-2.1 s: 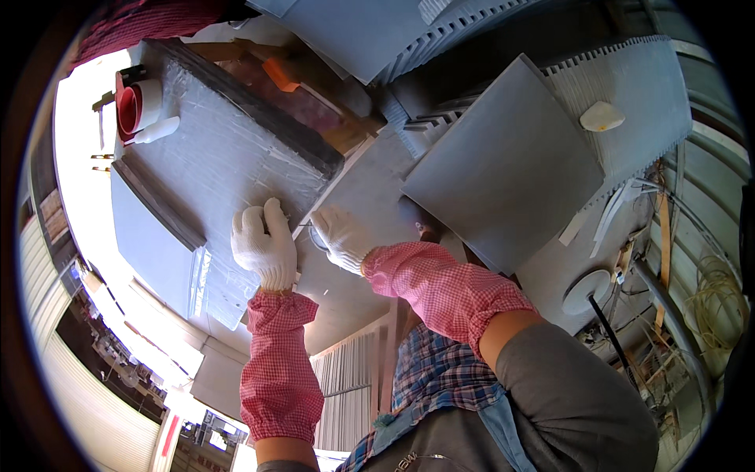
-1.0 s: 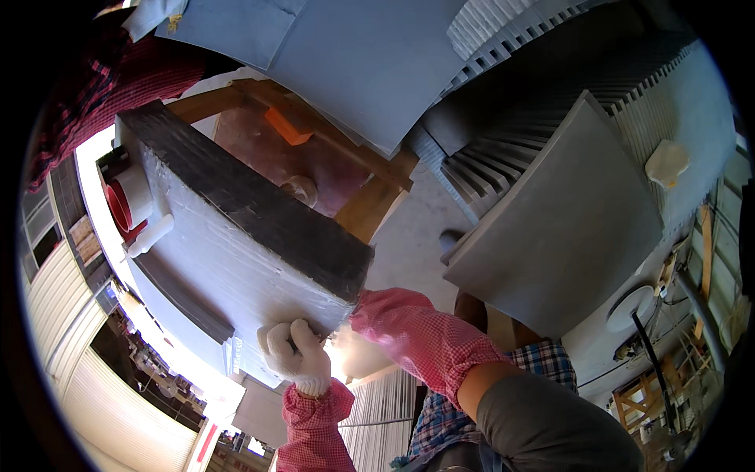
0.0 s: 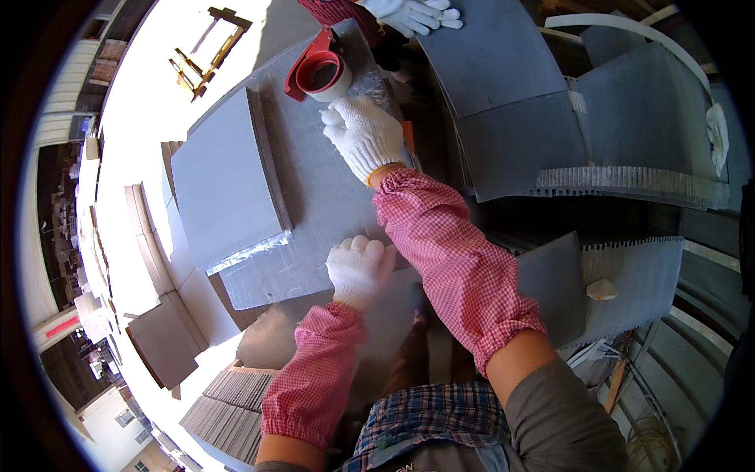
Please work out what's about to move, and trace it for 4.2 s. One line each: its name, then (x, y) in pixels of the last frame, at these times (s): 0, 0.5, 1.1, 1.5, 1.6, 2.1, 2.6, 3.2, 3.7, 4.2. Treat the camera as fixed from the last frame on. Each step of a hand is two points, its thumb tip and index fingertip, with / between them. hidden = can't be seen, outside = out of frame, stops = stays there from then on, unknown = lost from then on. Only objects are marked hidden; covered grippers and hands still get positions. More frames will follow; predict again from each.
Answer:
small knife with white-wrapped handle: (329, 118) (422, 178) (384, 172) (355, 169) (353, 168) (348, 168) (344, 170) (385, 186) (444, 251) hidden
left hand: (384, 249)/(374, 257) (371, 252)/(365, 258) (347, 257)/(346, 264) (342, 259)/(339, 268) (342, 260)/(338, 269) (346, 261)/(342, 270) (346, 264)/(347, 270) (354, 253)/(352, 259) (380, 241)/(369, 249) (397, 337)/(389, 330)
right hand: (329, 124)/(337, 107) (422, 180)/(429, 176) (387, 176)/(386, 173) (359, 177)/(357, 174) (354, 177)/(353, 174) (354, 185)/(352, 185) (349, 189)/(347, 188) (393, 192)/(390, 188) (462, 233)/(453, 221) (522, 351)/(518, 339)

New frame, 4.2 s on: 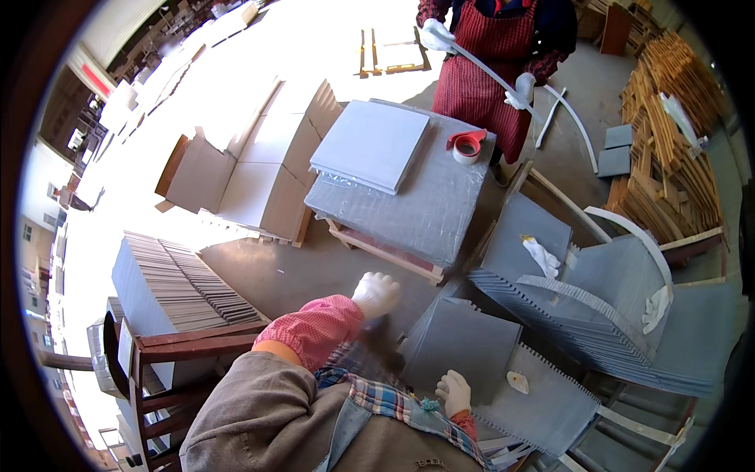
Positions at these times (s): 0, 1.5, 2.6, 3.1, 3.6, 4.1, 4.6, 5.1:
clear plastic sheet: hidden hidden (193, 157) (184, 130) (223, 136) (282, 218) (325, 191) (348, 176)
left hand: (392, 296)/(388, 292) (195, 196)/(197, 201) (194, 152)/(191, 153) (178, 127)/(179, 128) (216, 164)/(222, 160) (253, 213)/(258, 217) (297, 143)/(323, 169) (327, 149)/(324, 154)
right hand: (448, 375)/(447, 370) (379, 269)/(384, 273) (279, 180)/(290, 180) (245, 152)/(254, 135) (234, 153)/(237, 152) (284, 242)/(293, 248) (358, 182)/(365, 190) (389, 153)/(395, 160)

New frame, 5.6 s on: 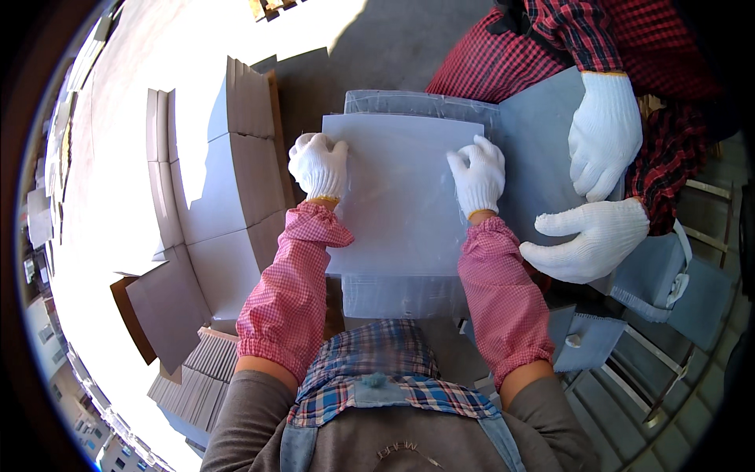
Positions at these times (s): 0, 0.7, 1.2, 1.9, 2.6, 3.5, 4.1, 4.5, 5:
clear plastic sheet: (399, 212) (407, 196) (406, 194) (406, 200) (406, 200) hidden hidden hidden hidden
left hand: (339, 143)/(328, 146) (333, 140)/(328, 138) (376, 179)/(366, 147) (365, 164)/(350, 126) (340, 179)/(325, 144) (307, 213)/(322, 216) (328, 219)/(339, 216) (349, 224)/(351, 224) (389, 263)/(352, 259)
right hand: (450, 156)/(462, 154) (400, 162)/(408, 134) (424, 140)/(433, 114) (460, 282)/(481, 265) (452, 322)/(465, 312) (448, 305)/(465, 294) (459, 284)/(485, 275) (433, 272)/(468, 256) (404, 303)/(446, 266)

